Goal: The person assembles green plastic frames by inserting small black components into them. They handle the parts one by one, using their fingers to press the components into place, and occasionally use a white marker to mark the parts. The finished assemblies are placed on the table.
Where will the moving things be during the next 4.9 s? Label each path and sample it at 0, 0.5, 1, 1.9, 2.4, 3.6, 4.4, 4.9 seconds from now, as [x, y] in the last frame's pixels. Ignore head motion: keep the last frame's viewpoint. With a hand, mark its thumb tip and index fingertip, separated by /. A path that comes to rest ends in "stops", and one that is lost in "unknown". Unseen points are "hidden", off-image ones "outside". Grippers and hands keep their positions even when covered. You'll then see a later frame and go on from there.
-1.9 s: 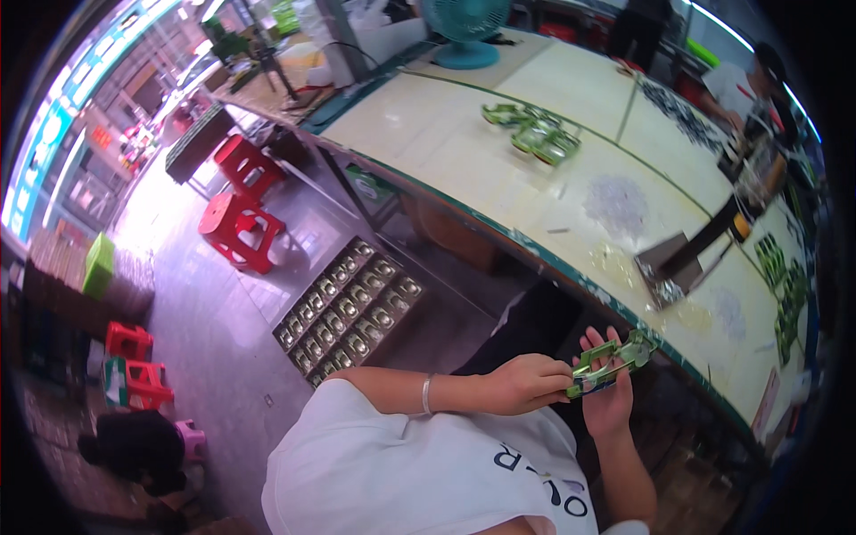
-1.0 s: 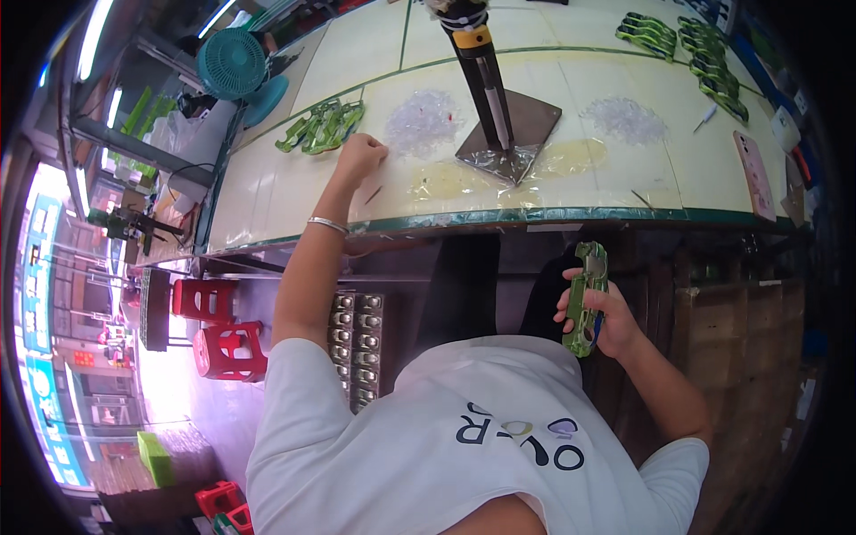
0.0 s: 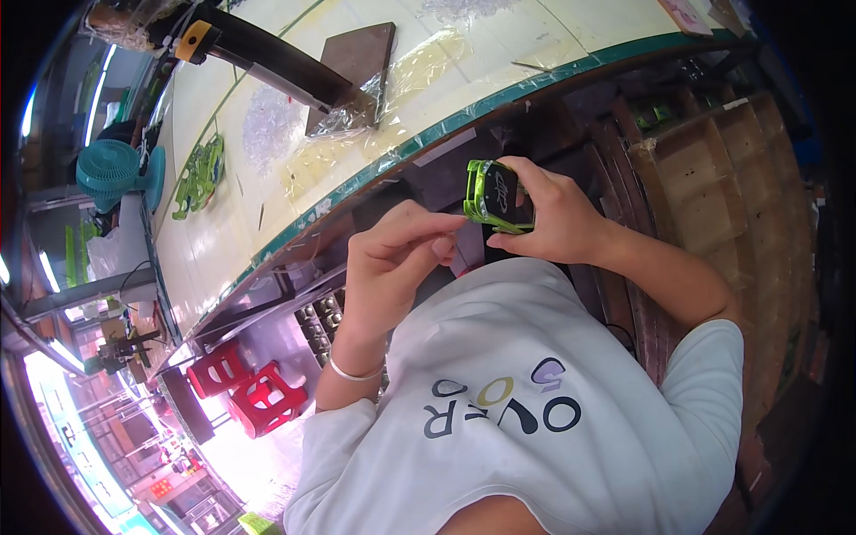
green toy car shell: [498, 195] [496, 202] [495, 206] [491, 252] [476, 257] [490, 254] [460, 245] [430, 236]
left hand: [446, 243]/[459, 223] [473, 244]/[471, 212] [476, 239]/[476, 208] [440, 227]/[463, 221] [434, 238]/[456, 233] [454, 233]/[474, 230] [432, 233]/[451, 226] [411, 240]/[428, 222]
right hand: [499, 237]/[498, 169] [500, 239]/[498, 176] [499, 242]/[497, 180] [492, 214]/[500, 179] [510, 9]/[520, 10] [529, 10]/[535, 14] [512, 45]/[508, 45] [449, 198]/[447, 195]

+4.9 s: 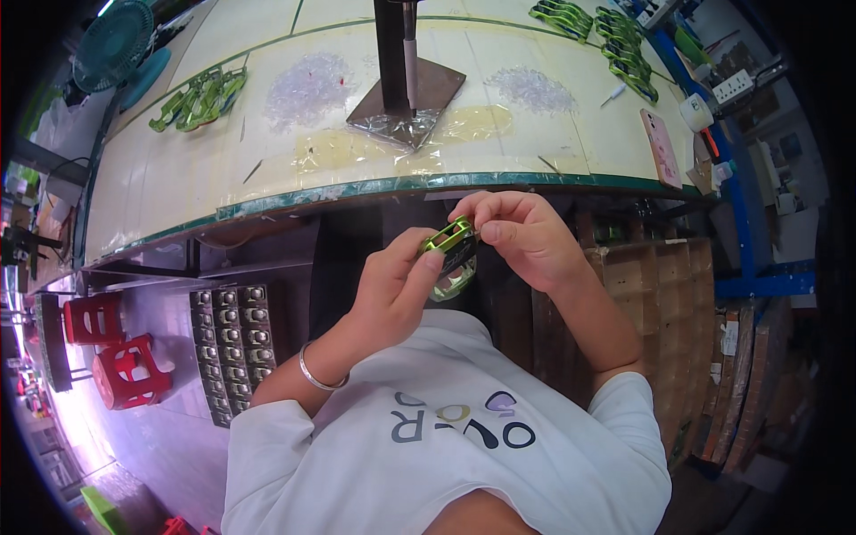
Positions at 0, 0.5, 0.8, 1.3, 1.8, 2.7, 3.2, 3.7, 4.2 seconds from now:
green toy car shell: [452, 257] [449, 262] [446, 276] [409, 239] [400, 226] [409, 146] [411, 145] [418, 145] [408, 128]
left hand: [438, 254]/[450, 246] [447, 264]/[452, 251] [447, 271]/[454, 260] [428, 261]/[429, 214] [399, 247]/[429, 185] [432, 172]/[422, 118] [445, 169]/[427, 126] [443, 187]/[415, 132] [454, 229]/[399, 129]
right hand: [485, 233]/[484, 230] [487, 242]/[481, 230] [485, 257]/[469, 230] [426, 280]/[420, 239] [470, 221]/[450, 176] [487, 120]/[417, 120] [516, 129]/[430, 130] [494, 124]/[435, 140] [495, 112]/[421, 130]

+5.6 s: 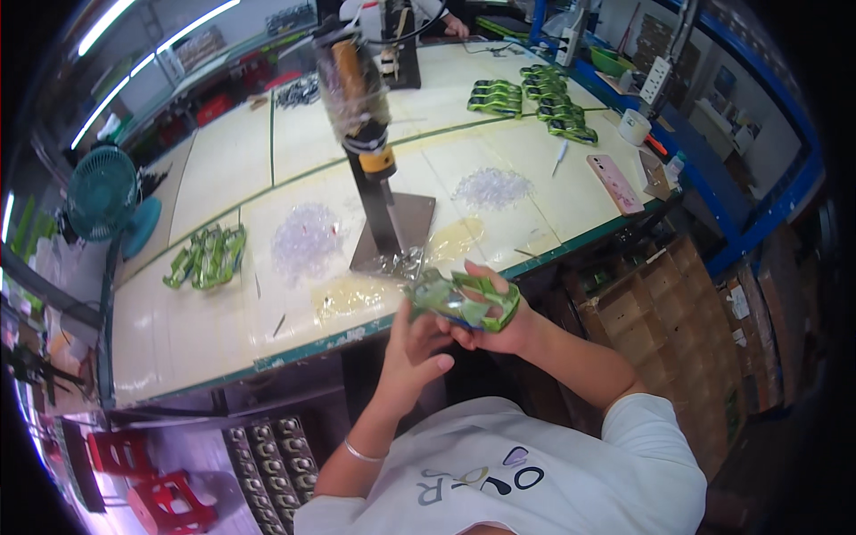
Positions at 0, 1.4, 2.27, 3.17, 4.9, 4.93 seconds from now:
green toy car shell: [463, 300] [501, 126] [508, 128] stops
green toy car shell: [227, 257] [227, 257] [389, 330] [501, 354] [506, 338] [506, 339]
left hand: [450, 361]/[414, 295] [345, 308]/[341, 310] [374, 349]/[376, 349] [271, 288]/[268, 290] [476, 358]/[478, 337] [477, 358]/[479, 336]
right hand: [471, 262]/[434, 293] [507, 137]/[506, 120] [445, 355]/[426, 332] [494, 343]/[481, 345] [498, 370]/[504, 314] [498, 370]/[504, 315]

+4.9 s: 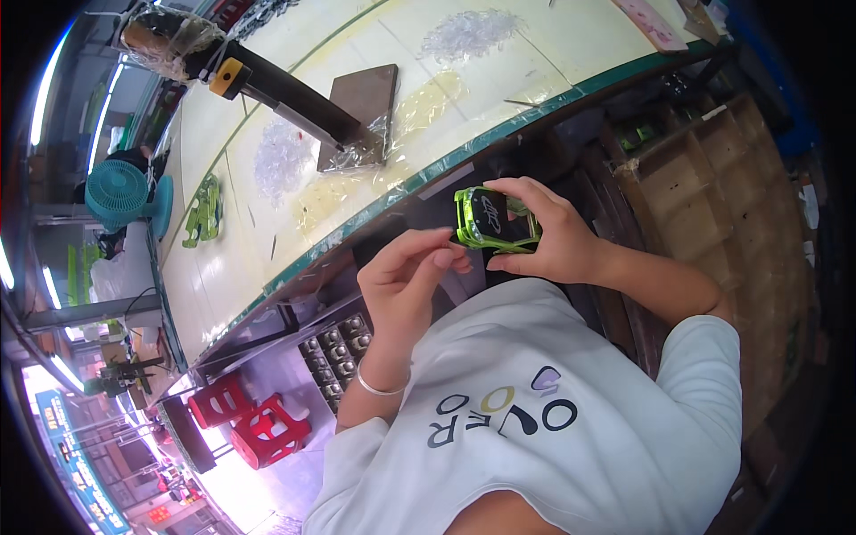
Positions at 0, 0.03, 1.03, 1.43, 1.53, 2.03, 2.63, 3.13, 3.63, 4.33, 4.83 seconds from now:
green toy car shell: [496, 221] [496, 222] [482, 224] [472, 277] [468, 280] [451, 284] [421, 292] [406, 308] [408, 305] [400, 308] [405, 284]
left hand: [446, 255]/[445, 227] [448, 254]/[446, 225] [448, 241]/[438, 208] [416, 252]/[443, 248] [414, 259]/[441, 253] [404, 263]/[431, 258] [389, 260]/[421, 255] [394, 284]/[422, 272] [410, 280]/[427, 267] [393, 278]/[419, 266] [388, 275]/[416, 255]
right hand: [494, 261]/[492, 189] [494, 262]/[492, 190] [490, 258]/[488, 190] [509, 63]/[507, 58] [512, 47]/[510, 46] [518, 41]/[516, 38] [466, 188]/[450, 189] [435, 253]/[420, 248] [442, 252]/[427, 246] [440, 281]/[414, 245] [452, 303]/[415, 231]

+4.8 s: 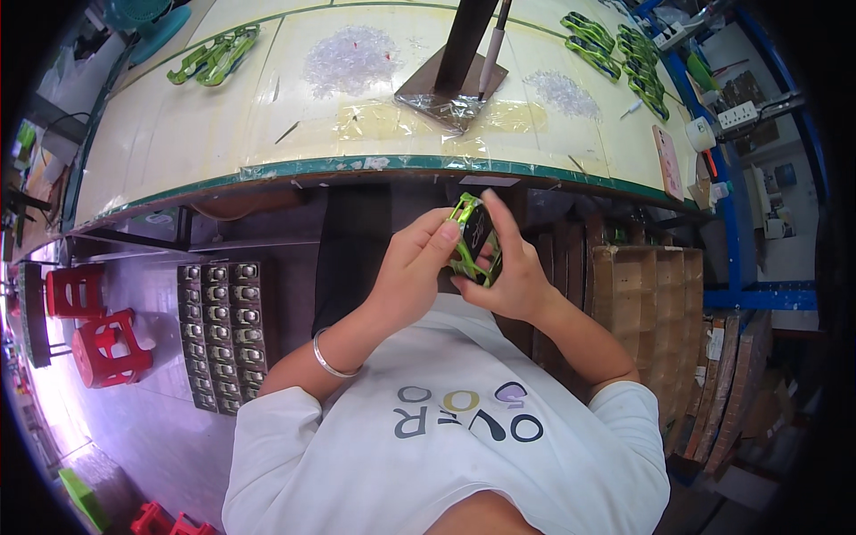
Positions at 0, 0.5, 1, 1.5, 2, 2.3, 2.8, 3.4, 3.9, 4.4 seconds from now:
green toy car shell: [475, 239] [479, 238] [503, 153] [508, 134] [510, 134] [513, 135] [521, 129] [512, 117] [520, 110] [523, 110]
left hand: [453, 225]/[475, 222] [458, 233]/[470, 193] [493, 175]/[484, 126] [504, 155]/[491, 105] [505, 143]/[493, 104] [508, 146]/[496, 106] [516, 137]/[488, 110] [509, 208]/[451, 105] [515, 221]/[461, 100] [513, 227]/[458, 107]
right hand: [458, 283]/[484, 202] [460, 287]/[478, 216] [530, 141]/[480, 130] [545, 121]/[488, 106] [545, 120]/[494, 105] [549, 120]/[496, 105] [567, 120]/[498, 117] [539, 109]/[481, 113] [547, 104]/[489, 108] [545, 110]/[489, 119]

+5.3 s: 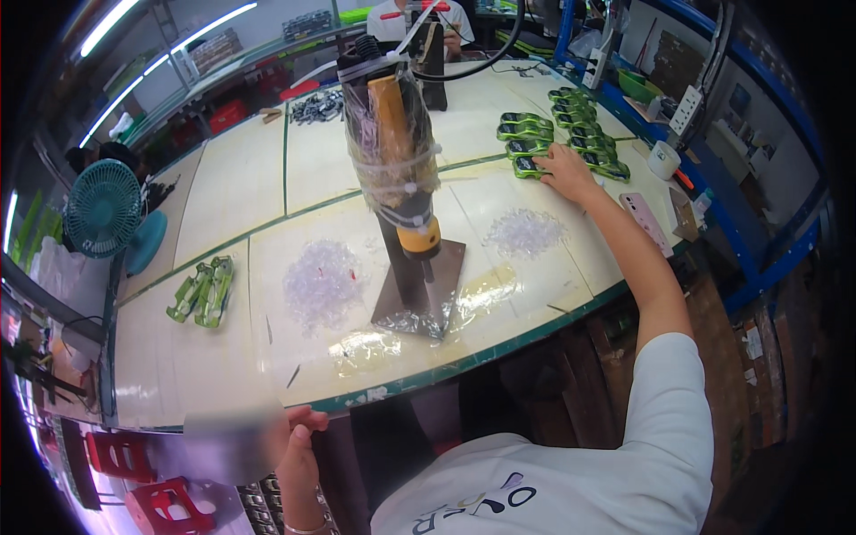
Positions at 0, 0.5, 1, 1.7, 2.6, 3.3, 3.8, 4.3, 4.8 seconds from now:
green toy car shell: [534, 167] [532, 147] [529, 124] [529, 124] hidden hidden hidden hidden hidden
green toy car shell: [215, 292] [220, 288] [251, 324] [507, 402] [511, 400] [498, 399] [500, 403] [488, 396] [484, 437]
left hand: [303, 426]/[305, 408] [228, 308]/[220, 303] [250, 334]/[257, 338] [302, 326]/[295, 324] [295, 357]/[293, 355] [488, 435]/[489, 413] [487, 431]/[502, 410] [472, 414]/[468, 392] [446, 425]/[466, 414]
right hand: [545, 179]/[538, 159] [535, 151]/[530, 128] [536, 373]/[526, 355] [509, 424]/[485, 384] [518, 423]/[492, 382] [509, 429]/[511, 374] [510, 434]/[513, 382] [505, 426]/[508, 376] [500, 273]/[497, 268]

